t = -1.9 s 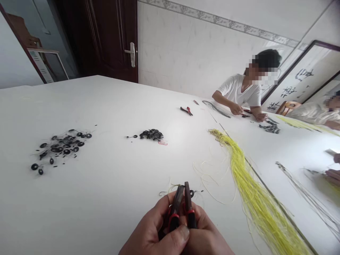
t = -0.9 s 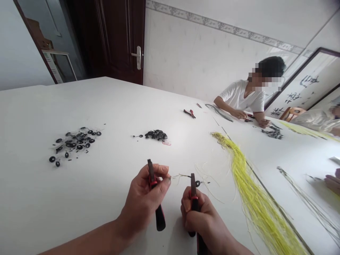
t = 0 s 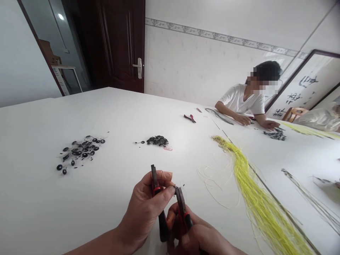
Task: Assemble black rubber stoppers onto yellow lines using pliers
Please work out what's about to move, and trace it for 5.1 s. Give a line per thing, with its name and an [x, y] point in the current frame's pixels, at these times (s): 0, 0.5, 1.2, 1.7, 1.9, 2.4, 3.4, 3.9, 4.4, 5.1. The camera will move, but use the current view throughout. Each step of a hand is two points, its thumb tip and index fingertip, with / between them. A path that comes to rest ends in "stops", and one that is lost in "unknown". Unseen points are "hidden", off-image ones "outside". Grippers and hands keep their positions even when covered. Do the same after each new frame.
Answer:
red and black pliers: [157, 191] [155, 188] [153, 189] [157, 192] [158, 193] [159, 195] [159, 195] [161, 188] [168, 200] [190, 234]
red and black pliers: [184, 217] [185, 217] [185, 217] [186, 214] [186, 213] [186, 211] [185, 216] [197, 191] [199, 184] [199, 185]
thin yellow line with hook: [173, 186] [168, 184] [168, 182] [172, 188] [171, 187] [172, 189] [172, 192] [177, 176] [183, 170] [185, 175]
black oval stopper holder with wires: [176, 191] [171, 191] [173, 188] [176, 192] [176, 193] [175, 193] [181, 195] [199, 175] [200, 172] [200, 172]
left hand: [171, 187]/[169, 182] [168, 184]/[166, 180] [169, 183]/[166, 178] [171, 188]/[170, 184] [171, 188]/[170, 184] [173, 191]/[172, 188] [171, 192]/[173, 184] [166, 197]/[168, 184] [171, 208]/[178, 191] outside/[194, 231]

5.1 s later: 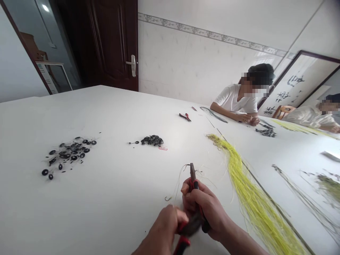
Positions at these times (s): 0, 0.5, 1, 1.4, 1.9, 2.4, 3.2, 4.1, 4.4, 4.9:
red and black pliers: [185, 234] [179, 216] [181, 204] [176, 199] [176, 199] [174, 197] [175, 196] [175, 202] [176, 205] [176, 209]
red and black pliers: [194, 184] [194, 186] [193, 194] [191, 196] [190, 197] [189, 199] [189, 198] [188, 203] [189, 205] [188, 208]
thin yellow line with hook: [180, 174] [180, 174] [177, 177] [177, 177] [178, 178] [175, 179] [176, 177] [175, 181] [176, 183] [175, 186]
black oval stopper holder with wires: [195, 171] [194, 172] [193, 178] [191, 181] [191, 182] [189, 184] [189, 183] [188, 188] [190, 191] [189, 193]
left hand: outside/[189, 231] [187, 249]/[191, 216] [181, 234]/[187, 190] [184, 226]/[188, 189] [185, 222]/[185, 187] [185, 210]/[185, 182] [185, 204]/[184, 183] [184, 209]/[180, 185] [185, 216]/[183, 190] [182, 215]/[179, 192]
right hand: [188, 197]/[186, 192] [187, 199]/[185, 194] [188, 215]/[187, 208] [187, 221]/[184, 212] [186, 222]/[183, 214] [184, 222]/[181, 212] [184, 226]/[181, 216] [186, 231]/[181, 216] [186, 237]/[182, 224] [186, 239]/[182, 223]

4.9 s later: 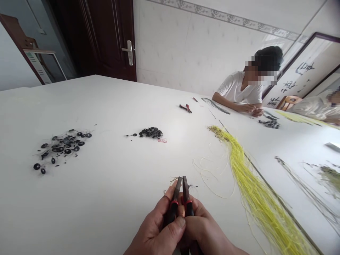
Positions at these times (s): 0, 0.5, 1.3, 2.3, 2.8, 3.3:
red and black pliers: [174, 203] [174, 199] [172, 199] [172, 197] [171, 197] hidden
red and black pliers: [188, 202] [187, 198] [186, 197] [186, 196] [183, 196] [183, 197]
black oval stopper holder with wires: [188, 187] [188, 184] [179, 185] [180, 185] [182, 182] [183, 181]
right hand: [185, 233]/[181, 217] [184, 232]/[181, 219] [183, 228]/[178, 211] [183, 229]/[177, 214] [179, 221]/[174, 206] [179, 223]/[176, 207]

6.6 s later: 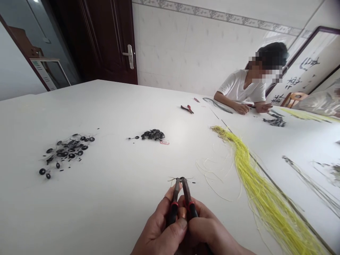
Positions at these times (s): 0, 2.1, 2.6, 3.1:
black oval stopper holder with wires: [182, 180] [187, 181] stops
right hand: [190, 238]/[185, 222] [186, 231]/[182, 216] [186, 235]/[180, 214] [183, 232]/[181, 216]

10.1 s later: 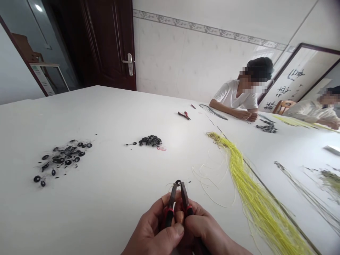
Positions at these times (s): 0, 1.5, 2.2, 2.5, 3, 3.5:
red and black pliers: [169, 209] [159, 209] [169, 218] [171, 222] [175, 227] [171, 233]
red and black pliers: [188, 208] [205, 230] [202, 220] [205, 219] [207, 200] [206, 198]
thin yellow line with hook: [170, 185] [167, 202] [177, 206] [179, 209] [181, 205] [168, 207]
black oval stopper holder with wires: [178, 183] [175, 208] [187, 229] [193, 239] [191, 225] [195, 218]
left hand: [185, 218]/[181, 196] [171, 217]/[174, 205] [181, 230]/[185, 232] [185, 231]/[190, 233] [188, 247]/[189, 245] [186, 242]/[183, 227]
right hand: [188, 240]/[180, 223] [188, 222]/[188, 214] [186, 215]/[188, 212] [187, 210]/[191, 205] [190, 200]/[194, 199] [186, 195]/[193, 195]

